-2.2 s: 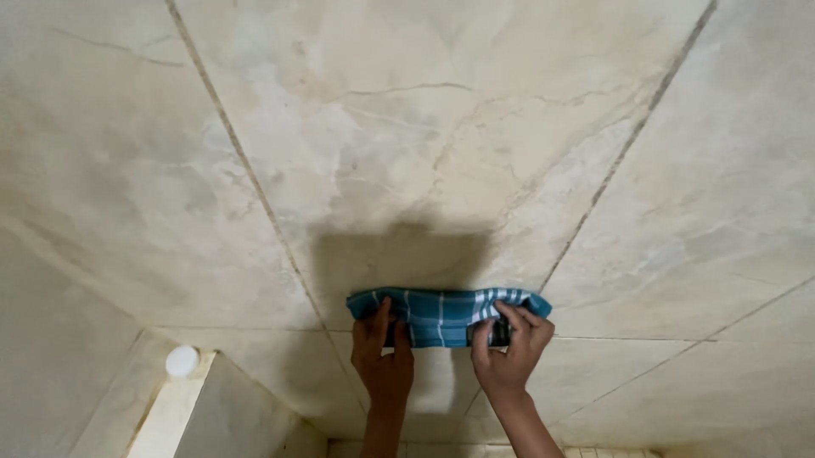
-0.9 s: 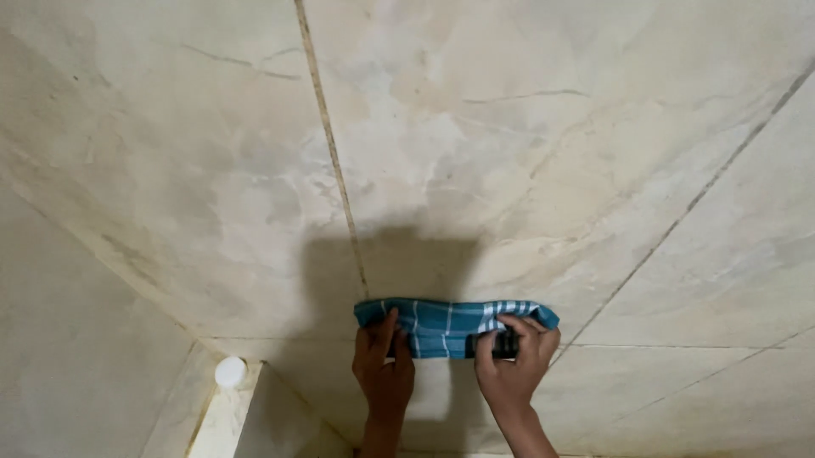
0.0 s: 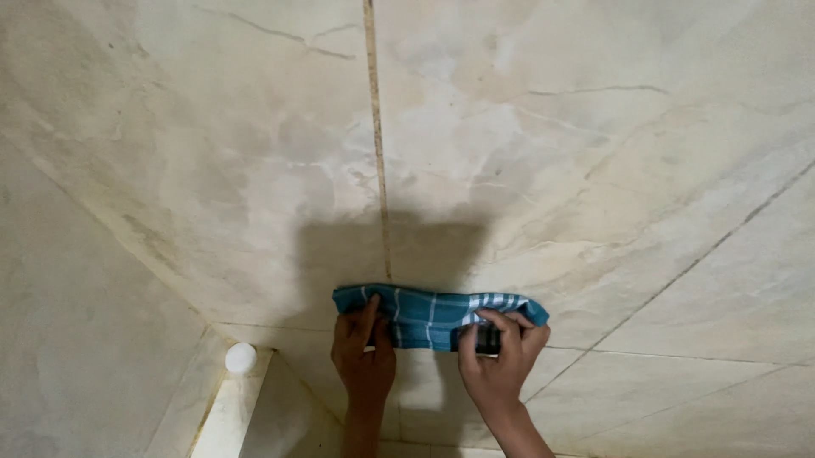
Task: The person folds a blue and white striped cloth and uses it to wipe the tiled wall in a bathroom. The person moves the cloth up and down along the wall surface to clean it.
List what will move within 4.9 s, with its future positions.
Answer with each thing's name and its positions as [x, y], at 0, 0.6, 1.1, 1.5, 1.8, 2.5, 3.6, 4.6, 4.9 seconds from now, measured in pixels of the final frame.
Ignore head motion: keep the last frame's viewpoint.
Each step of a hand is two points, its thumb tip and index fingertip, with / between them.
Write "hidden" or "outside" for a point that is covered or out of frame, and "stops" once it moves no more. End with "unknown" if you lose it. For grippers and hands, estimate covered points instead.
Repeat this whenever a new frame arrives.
blue and white striped cloth: [437, 318] [424, 320] [432, 319] [433, 319] [440, 328] [606, 403] [795, 397] [696, 338] [732, 332]
left hand: [379, 323]/[376, 297] [369, 324]/[363, 300] [397, 326]/[381, 306] [394, 326]/[378, 308] [394, 325]/[398, 317] [545, 376]/[564, 374] [719, 377]/[748, 371] [671, 356]/[658, 330] [694, 353]/[696, 320]
right hand: [473, 326]/[483, 313] [453, 330]/[464, 314] [462, 330]/[477, 312] [467, 329]/[493, 311] [480, 335]/[482, 317] [655, 417]/[675, 411] outside [728, 353]/[763, 338] [755, 342]/[789, 326]

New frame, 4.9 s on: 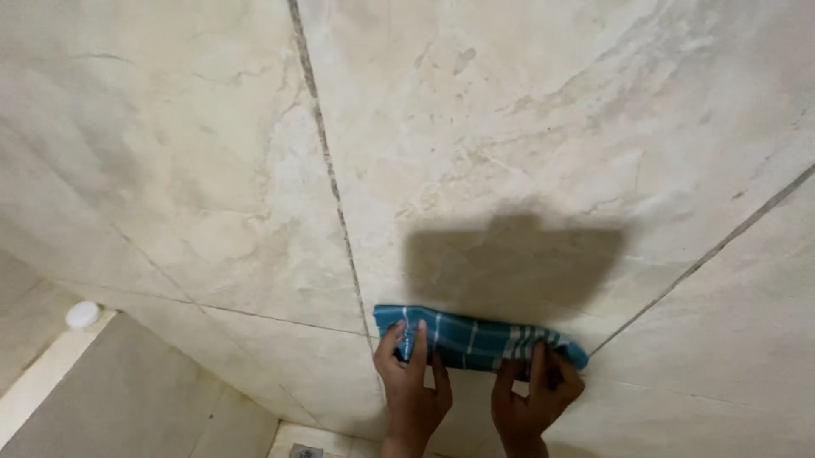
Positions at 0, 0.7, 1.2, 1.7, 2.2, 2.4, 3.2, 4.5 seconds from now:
blue and white striped cloth: [478, 342] [467, 351] [457, 359] [457, 361] [451, 354] [445, 359] [448, 348] [465, 342]
left hand: [433, 358]/[420, 322] [421, 356]/[415, 336] [404, 364]/[398, 341] [389, 362]/[395, 349] [385, 352]/[390, 339] [382, 358]/[385, 345] [381, 346]/[388, 329] [394, 341]/[404, 330]
right hand: [517, 360]/[541, 345] [505, 371]/[523, 360] [507, 373]/[513, 362] [502, 372]/[508, 364] [502, 361]/[504, 351] [493, 366]/[495, 356] [500, 357]/[501, 347] [525, 349]/[534, 340]

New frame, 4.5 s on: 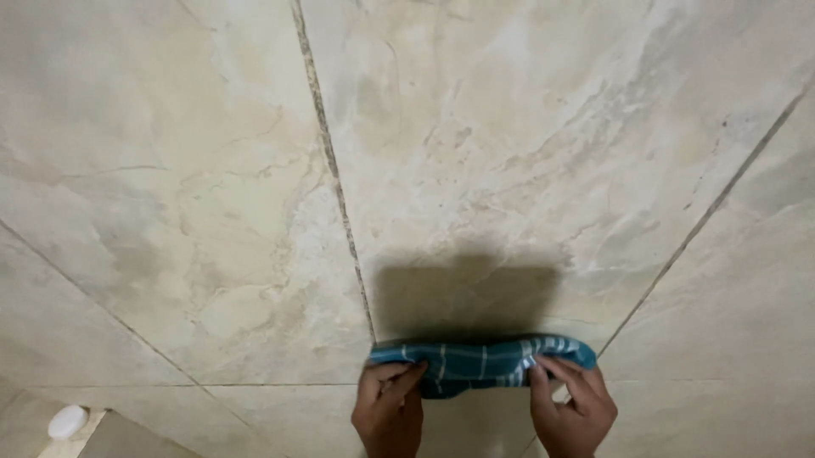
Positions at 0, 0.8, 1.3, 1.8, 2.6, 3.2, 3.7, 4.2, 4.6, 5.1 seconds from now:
blue and white striped cloth: [481, 365] [506, 360] [513, 376] [503, 368] [471, 381] [460, 389] [479, 384] [499, 382] [502, 372] [518, 363]
left hand: [411, 375]/[421, 361] [444, 376]/[451, 359] [446, 392]/[455, 378] [434, 373]/[443, 359] [407, 388]/[415, 370] [401, 393]/[408, 373] [418, 392]/[425, 374] [441, 397]/[445, 381] [443, 389]/[445, 373] [453, 376]/[458, 355]
right hand: [538, 363]/[546, 352] [563, 360]/[566, 346] unknown

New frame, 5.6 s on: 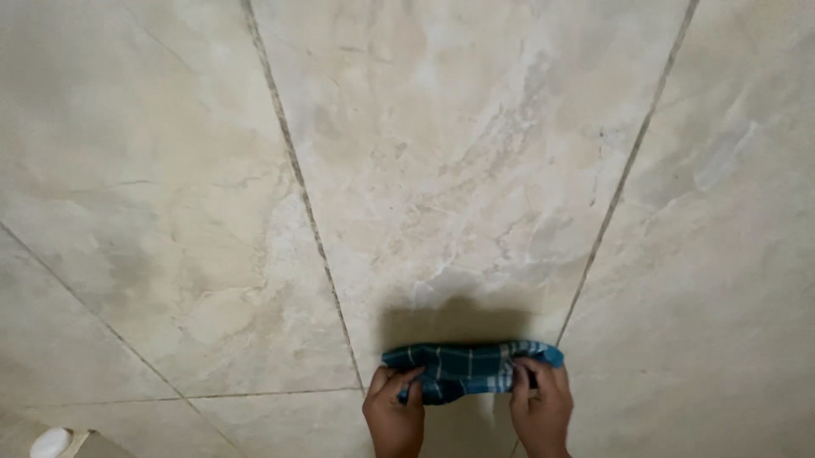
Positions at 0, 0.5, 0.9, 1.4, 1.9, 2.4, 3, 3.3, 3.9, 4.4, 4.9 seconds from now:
blue and white striped cloth: [471, 369] [484, 369] [488, 376] [494, 367] [499, 355] [520, 352] [552, 354] [569, 362] [563, 368] [544, 372] [555, 371]
left hand: [415, 382]/[418, 366] [424, 384]/[428, 365] [431, 387]/[434, 372] [439, 381]/[442, 365] [442, 375]/[444, 359] [456, 372]/[459, 357] [491, 375]/[494, 356] [508, 377]/[510, 360] [501, 372]/[507, 360] [502, 378]/[511, 366] [493, 380]/[495, 379]
right hand: [522, 365]/[522, 356] [536, 369]/[535, 359] [539, 373]/[540, 364] [546, 363]/[545, 354] [550, 349]/[549, 341] [573, 347]/[573, 339] [605, 350]/[605, 342] [620, 356]/[620, 347] [607, 361]/[611, 356] [589, 373]/[594, 366] [604, 365]/[607, 357]

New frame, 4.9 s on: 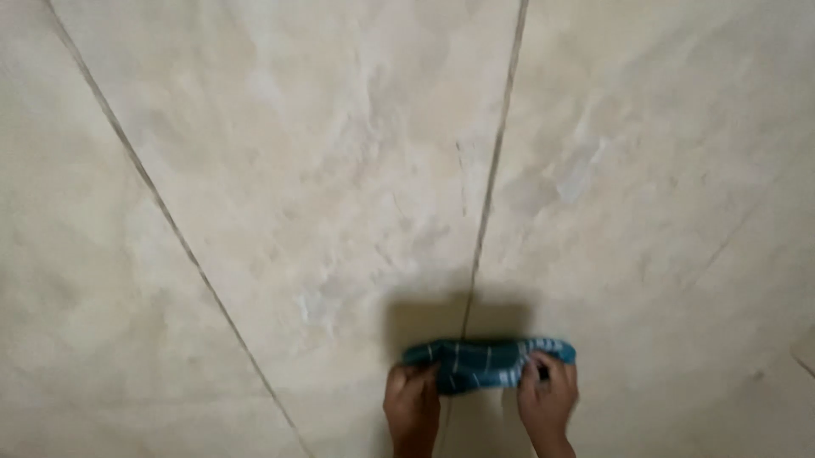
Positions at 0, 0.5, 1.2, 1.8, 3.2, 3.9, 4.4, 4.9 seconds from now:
blue and white striped cloth: [486, 364] [499, 345] [545, 371] [566, 357] [549, 355] [555, 365] [572, 358] [567, 358]
left hand: [431, 373]/[431, 372] [438, 364]/[441, 349] [490, 383]/[494, 366] [514, 377]/[515, 360] [494, 369]/[498, 353] [502, 376]/[507, 359] [515, 372]/[519, 356] [517, 374]/[519, 358]
right hand: [532, 357]/[535, 349] [554, 338]/[553, 334] [595, 365]/[594, 359] [612, 355]/[613, 346] [592, 349]/[593, 341] [593, 358]/[599, 349] [615, 353]/[619, 346] [607, 351]/[610, 343]

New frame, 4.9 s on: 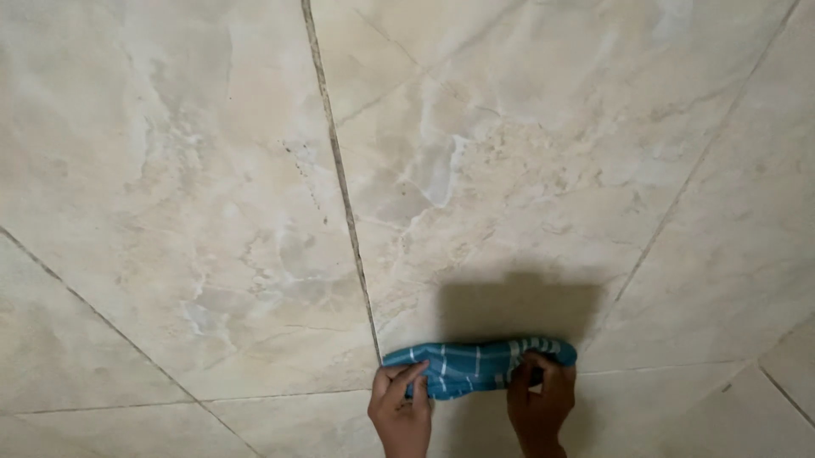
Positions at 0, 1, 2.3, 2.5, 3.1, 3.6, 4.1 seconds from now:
blue and white striped cloth: [479, 366] [503, 362] [489, 363] [476, 369] [435, 352] [426, 346] [424, 351]
left hand: [420, 377]/[423, 361] [445, 371]/[449, 354] [427, 382]/[433, 363] [409, 379]/[413, 361] [373, 359]/[375, 342] [365, 356]/[367, 339] [362, 359]/[363, 342]
right hand: [528, 363]/[531, 355] [553, 359]/[557, 349] [534, 374]/[545, 357] [518, 374]/[530, 359] [483, 358]/[488, 346] [474, 353]/[481, 336] [469, 358]/[478, 340]

